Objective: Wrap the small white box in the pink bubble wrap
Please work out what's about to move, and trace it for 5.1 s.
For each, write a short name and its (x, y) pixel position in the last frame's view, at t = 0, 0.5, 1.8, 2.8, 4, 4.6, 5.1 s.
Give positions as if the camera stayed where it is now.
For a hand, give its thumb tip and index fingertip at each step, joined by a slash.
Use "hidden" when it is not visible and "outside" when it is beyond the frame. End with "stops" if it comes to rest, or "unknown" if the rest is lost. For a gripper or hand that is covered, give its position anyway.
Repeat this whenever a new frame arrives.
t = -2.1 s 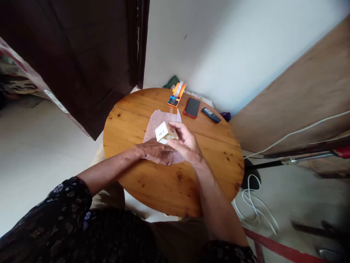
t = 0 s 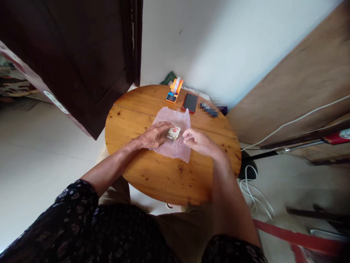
pink bubble wrap sheet: (171, 134) (171, 132) (177, 128) (177, 130) (175, 128) (176, 127) (181, 126)
left hand: (161, 139)/(175, 126) (168, 138)/(179, 123) (169, 130)/(167, 130) (173, 131)/(169, 131) (159, 129)/(156, 122) (160, 127)/(157, 128) (173, 132)/(173, 133)
right hand: (184, 142)/(181, 139) (175, 154)/(172, 150) (182, 132)/(180, 135) (182, 133)/(184, 134) (174, 137)/(168, 134) (174, 140)/(166, 134) (172, 140)/(172, 128)

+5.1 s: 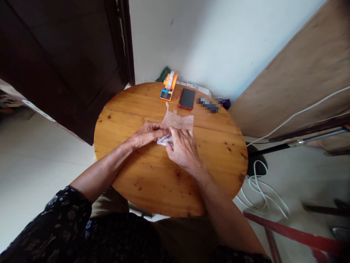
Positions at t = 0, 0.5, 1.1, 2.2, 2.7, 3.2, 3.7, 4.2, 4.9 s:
pink bubble wrap sheet: (176, 126) (177, 128) (176, 130) (172, 127) (172, 128) (174, 129) (174, 129) (174, 126) (172, 139)
left hand: (166, 133)/(167, 134) (167, 142)/(171, 139) (166, 143)/(171, 141) (167, 141)/(175, 124) (168, 137)/(169, 137) (168, 141)/(175, 135) (168, 141)/(176, 135) (168, 139)/(175, 134) (169, 140)/(170, 135)
right hand: (167, 142)/(166, 129) (177, 140)/(171, 130) (186, 142)/(196, 134) (170, 139)/(173, 123) (181, 132)/(183, 118) (183, 124)/(182, 119) (172, 124)/(176, 124) (172, 125)/(175, 124) (170, 144)/(169, 138)

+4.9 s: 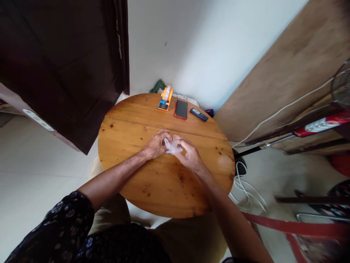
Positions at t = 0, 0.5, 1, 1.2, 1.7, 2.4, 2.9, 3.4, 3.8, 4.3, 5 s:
left hand: (170, 147)/(170, 142) (166, 152)/(172, 145) (173, 145)/(171, 139) (172, 144)/(172, 140) (170, 149)/(172, 144) (170, 151)/(175, 144) (172, 145)/(171, 139) (167, 137)/(165, 131) (167, 147)/(170, 137) (168, 146)/(171, 137) (170, 145)/(170, 137)
right hand: (173, 151)/(171, 145) (173, 150)/(170, 145) (172, 149)/(171, 144) (169, 152)/(171, 141) (174, 146)/(171, 145) (179, 141)/(175, 143) (173, 137)/(173, 140) (174, 132)/(172, 134) (176, 133)/(173, 134) (175, 139)/(172, 141) (174, 142)/(172, 145)

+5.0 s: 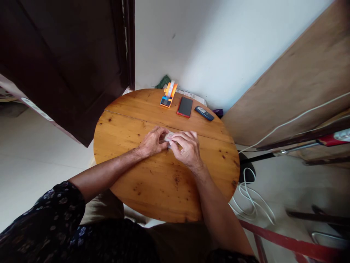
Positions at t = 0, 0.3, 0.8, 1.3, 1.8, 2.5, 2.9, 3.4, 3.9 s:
left hand: (168, 143)/(168, 135) (166, 144)/(168, 135) (161, 136)/(163, 132) (163, 135)/(164, 131) (162, 137)/(165, 133) (160, 135)/(163, 133) (160, 135)/(163, 132) (161, 133)/(162, 131) (166, 138)/(165, 136)
right hand: (171, 141)/(170, 143) (181, 135)/(176, 133) (180, 134)/(176, 129) (186, 130)/(182, 129) (182, 132)/(179, 132) (177, 135)/(176, 132) (179, 134)/(176, 133) (173, 136)/(170, 138) (179, 134)/(176, 136)

